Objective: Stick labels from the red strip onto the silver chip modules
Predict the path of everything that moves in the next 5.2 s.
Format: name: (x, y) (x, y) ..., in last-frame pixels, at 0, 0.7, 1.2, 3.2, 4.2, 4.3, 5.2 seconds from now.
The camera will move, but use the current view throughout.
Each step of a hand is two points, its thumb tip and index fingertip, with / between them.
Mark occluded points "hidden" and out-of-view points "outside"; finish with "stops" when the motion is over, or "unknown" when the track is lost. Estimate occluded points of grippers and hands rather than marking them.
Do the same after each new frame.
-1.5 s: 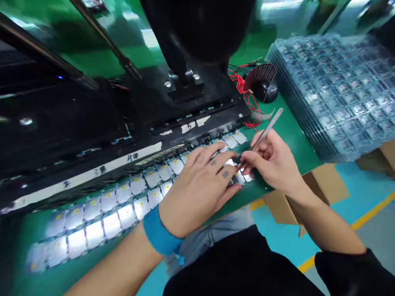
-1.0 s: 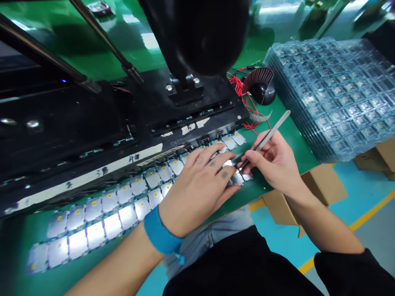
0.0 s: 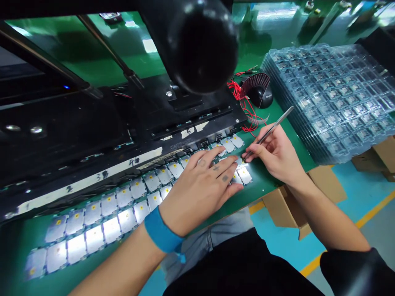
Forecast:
metal tweezers: (269, 133) (271, 131) (253, 145) (276, 118) (273, 127) stops
left hand: (241, 184)/(237, 165) (241, 183)/(239, 163) (220, 183)/(220, 180) (225, 172)/(230, 161) (236, 175)/(238, 162) stops
right hand: (248, 146)/(257, 141) (249, 143)/(262, 137) (229, 159)/(247, 147) (249, 131)/(267, 122) (249, 138)/(262, 132) (250, 138)/(262, 132) (254, 134)/(269, 129)

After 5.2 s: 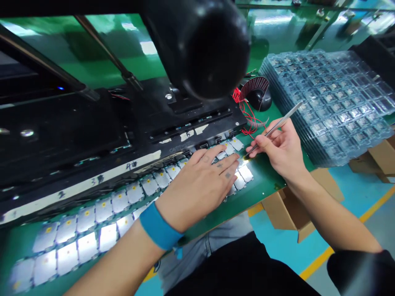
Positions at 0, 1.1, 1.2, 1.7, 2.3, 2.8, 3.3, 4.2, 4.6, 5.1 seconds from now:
metal tweezers: (275, 128) (248, 155) (248, 154) (246, 155) (245, 155) (245, 155) (245, 154) (247, 156) (292, 149) (271, 130)
left hand: (236, 176)/(240, 164) (218, 184)/(215, 188) (217, 185)/(214, 188) (218, 185)/(213, 187) (218, 185)/(214, 187) (219, 186)/(215, 188) (218, 185)/(213, 189) (220, 186)/(213, 189) (225, 185)/(225, 176) (240, 180)/(239, 164)
right hand: (254, 136)/(269, 131) (223, 171)/(244, 158) (222, 171)/(244, 158) (222, 169)/(242, 157) (219, 174)/(241, 159) (222, 169)/(242, 156) (221, 170)/(242, 156) (222, 173)/(247, 158) (274, 151)/(290, 142) (248, 146)/(265, 134)

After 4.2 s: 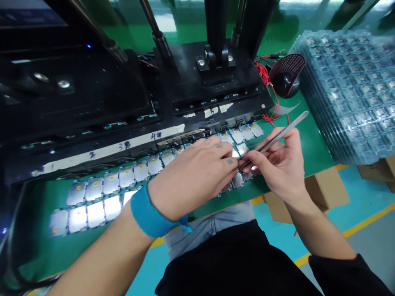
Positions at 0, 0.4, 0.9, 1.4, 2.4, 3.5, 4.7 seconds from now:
metal tweezers: (273, 141) (328, 136) (299, 117) (299, 116) (306, 123) (259, 152) (267, 158)
left hand: (236, 171)/(227, 173) (242, 169)/(241, 162) (256, 167)/(255, 152) (255, 166)/(256, 152) (241, 166)/(251, 156) (219, 190)/(220, 175) (219, 191)/(220, 175)
right hand: (245, 155)/(270, 143) (309, 136)/(323, 129) (271, 132)/(290, 122) (267, 136)/(291, 122) (281, 130)/(307, 121) (232, 160)/(259, 152) (240, 171)/(267, 158)

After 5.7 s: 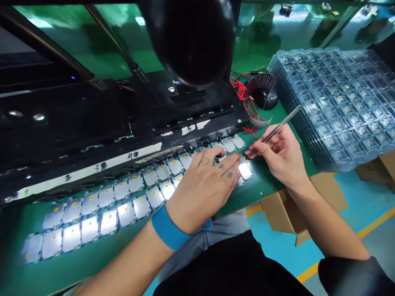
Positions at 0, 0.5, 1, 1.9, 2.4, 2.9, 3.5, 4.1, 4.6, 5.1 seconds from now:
metal tweezers: (275, 130) (275, 131) (276, 131) (278, 145) (229, 164) (227, 164) (229, 164) (228, 164) (229, 165) (290, 201)
left hand: (239, 174)/(240, 163) (239, 174)/(240, 163) (239, 174)/(240, 162) (191, 211)/(197, 191) (188, 217)/(194, 204) (189, 215)/(194, 203) (188, 217)/(194, 203) (190, 215)/(195, 203) stops
right hand: (252, 143)/(263, 138) (251, 145)/(262, 140) (250, 146)/(261, 138) (247, 155)/(267, 151) (197, 179)/(220, 169) (193, 179)/(218, 167) (196, 178)/(218, 167) (196, 177)/(218, 166) (196, 179)/(218, 168) (245, 200)/(265, 184)

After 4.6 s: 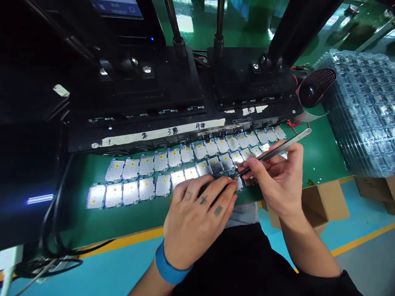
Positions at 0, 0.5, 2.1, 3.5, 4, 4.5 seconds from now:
metal tweezers: (273, 153) (346, 193) (336, 154) stops
right hand: (248, 160)/(270, 153) (307, 183)/(331, 172) unknown

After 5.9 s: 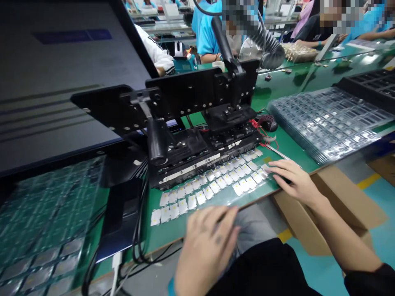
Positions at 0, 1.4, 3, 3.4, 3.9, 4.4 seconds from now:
black press lever handle: (221, 37) (221, 37) (247, 41) (246, 107) (253, 108) (249, 108)
black press lever handle: (157, 140) (157, 140) (157, 140) (156, 145) (112, 52) (126, 64)
left hand: (228, 234)/(240, 216) (229, 141)/(228, 136) (255, 160)/(261, 154) (175, 142)/(173, 130) (151, 74)/(109, 32) (131, 157)/(124, 139)
right hand: (276, 176)/(267, 172) (239, 135)/(233, 133) (235, 54)/(251, 59) (246, 118)/(253, 128) (244, 122)/(252, 129) (231, 150)/(239, 158)

